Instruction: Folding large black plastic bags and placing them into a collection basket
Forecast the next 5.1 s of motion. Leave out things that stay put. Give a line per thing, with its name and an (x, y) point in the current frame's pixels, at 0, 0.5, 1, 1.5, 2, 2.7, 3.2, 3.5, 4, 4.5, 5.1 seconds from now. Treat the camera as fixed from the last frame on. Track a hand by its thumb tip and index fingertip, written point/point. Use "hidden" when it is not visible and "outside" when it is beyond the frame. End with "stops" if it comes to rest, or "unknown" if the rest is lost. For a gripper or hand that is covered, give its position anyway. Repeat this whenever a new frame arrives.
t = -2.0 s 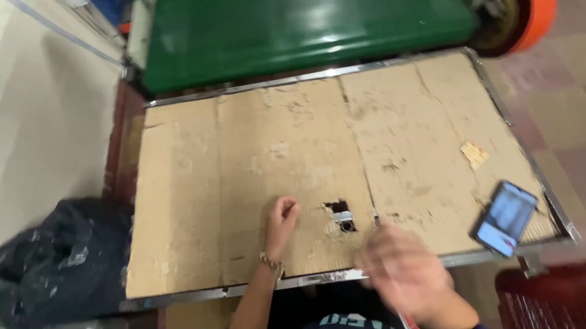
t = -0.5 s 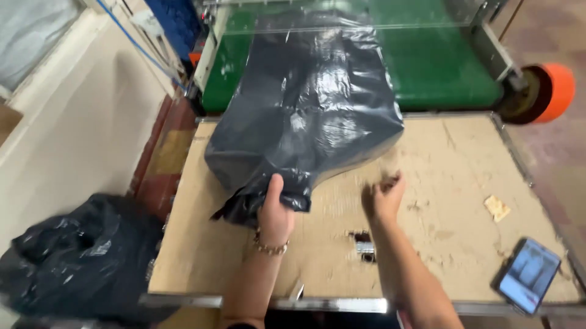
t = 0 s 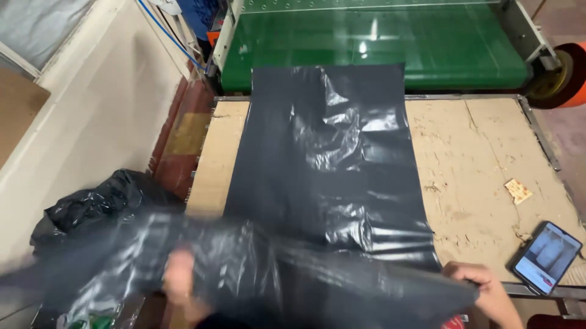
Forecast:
large black plastic bag: (320, 210) (327, 153) (327, 170) (330, 183) (330, 180) (330, 200) (330, 202) (329, 204) (329, 186) (327, 186) (328, 191)
left hand: (215, 208)/(210, 193) (243, 184)/(227, 187) (231, 236)/(227, 243) (330, 178)/(323, 157) (339, 173)/(334, 151) (254, 163)/(251, 150) (235, 154)/(238, 145) (266, 151)/(264, 136) (247, 129)/(245, 126) (229, 196)/(231, 197) (313, 221)/(311, 200)
right hand: (460, 278)/(447, 277) (422, 182)/(425, 185) (433, 223)/(441, 231) (393, 141)/(412, 132) (387, 125)/(399, 122) (404, 148)/(402, 144) (410, 145)/(397, 136) (378, 149)/(375, 133) (404, 119)/(405, 118) (431, 198)/(431, 202) (333, 221)/(336, 200)

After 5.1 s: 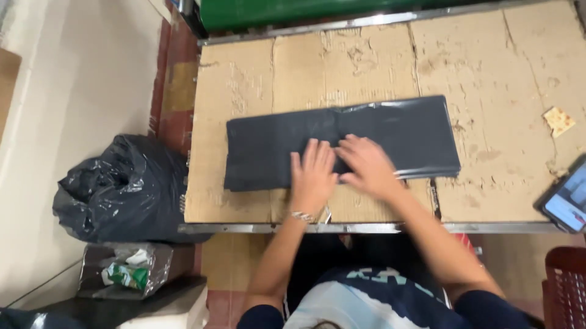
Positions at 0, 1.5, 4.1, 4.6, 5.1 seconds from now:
large black plastic bag: (341, 142) (352, 178) outside outside outside
left hand: (325, 175)/(321, 152) (333, 188)/(328, 189) unknown
right hand: (347, 175)/(350, 152) (336, 224)/(328, 214) outside outside unknown

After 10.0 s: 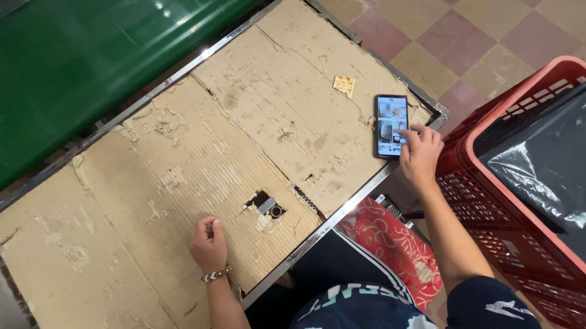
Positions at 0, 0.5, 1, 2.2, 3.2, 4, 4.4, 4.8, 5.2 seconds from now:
large black plastic bag: hidden hidden hidden (65, 56) (201, 217) (201, 202) (205, 213) (200, 225) (208, 276)
left hand: (216, 222)/(216, 221) (216, 219)/(215, 218) (216, 217)/(215, 217) (82, 128)/(101, 117) outside outside outside outside outside
right hand: (407, 145)/(398, 135) (300, 182)/(299, 181) (208, 182)/(204, 175) (206, 180)/(205, 177) (312, 150)/(304, 142) (317, 177)/(320, 177) (313, 181)/(318, 170) (315, 192)/(307, 177) (372, 161)/(363, 151)

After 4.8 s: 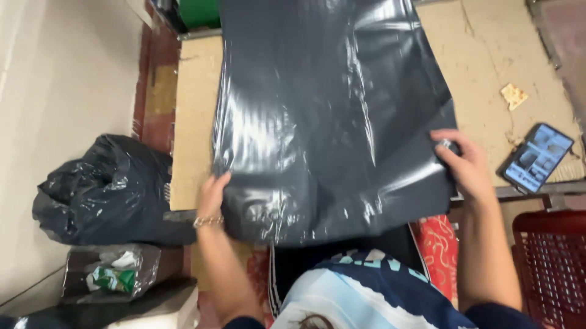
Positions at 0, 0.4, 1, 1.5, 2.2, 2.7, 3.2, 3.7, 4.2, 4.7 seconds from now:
large black plastic bag: (331, 119) (323, 152) (313, 55) (318, 98) (306, 106) (312, 104) (319, 121) (319, 132) (324, 134) (315, 100)
left hand: (226, 179)/(227, 183) (179, 210)/(180, 189) (227, 127)/(220, 140) (225, 176)/(218, 178) (325, 87)/(316, 64) (323, 87)/(315, 64) (269, 94)/(261, 71) (204, 113)/(200, 100) (282, 92)/(275, 72) (216, 67)/(214, 62)
right hand: (440, 152)/(442, 136) (513, 157)/(509, 146) (426, 97)/(431, 106) (430, 146)/(438, 145) (366, 35)/(390, 17) (368, 13)/(376, 9) (392, 39)/(398, 36) (406, 68)/(400, 66) (342, 80)/(344, 56) (404, 34)/(400, 32)

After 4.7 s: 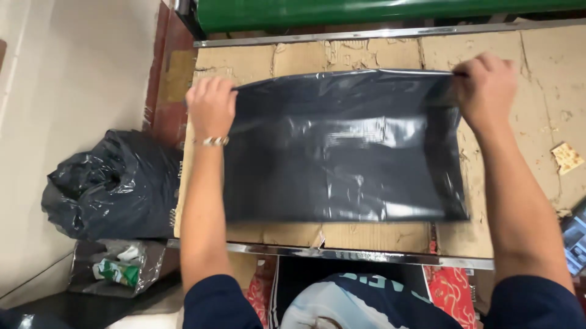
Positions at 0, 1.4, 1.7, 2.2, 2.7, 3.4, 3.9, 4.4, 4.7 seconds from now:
large black plastic bag: (343, 148) (342, 173) (348, 173) (388, 191) (396, 181) (384, 178) (415, 195) outside outside
left hand: (235, 100)/(234, 96) (263, 183)/(244, 160) (286, 218)/(282, 214) (324, 171)/(326, 188) (358, 163)/(342, 162) (385, 126)/(376, 116) (387, 151)/(378, 138) (522, 283)/(519, 268) outside
right hand: (457, 82)/(453, 80) (420, 163)/(440, 141) (327, 223)/(325, 197) (384, 229)/(375, 217) (439, 210)/(437, 201) (441, 160)/(454, 164) (478, 227)/(482, 183) outside outside

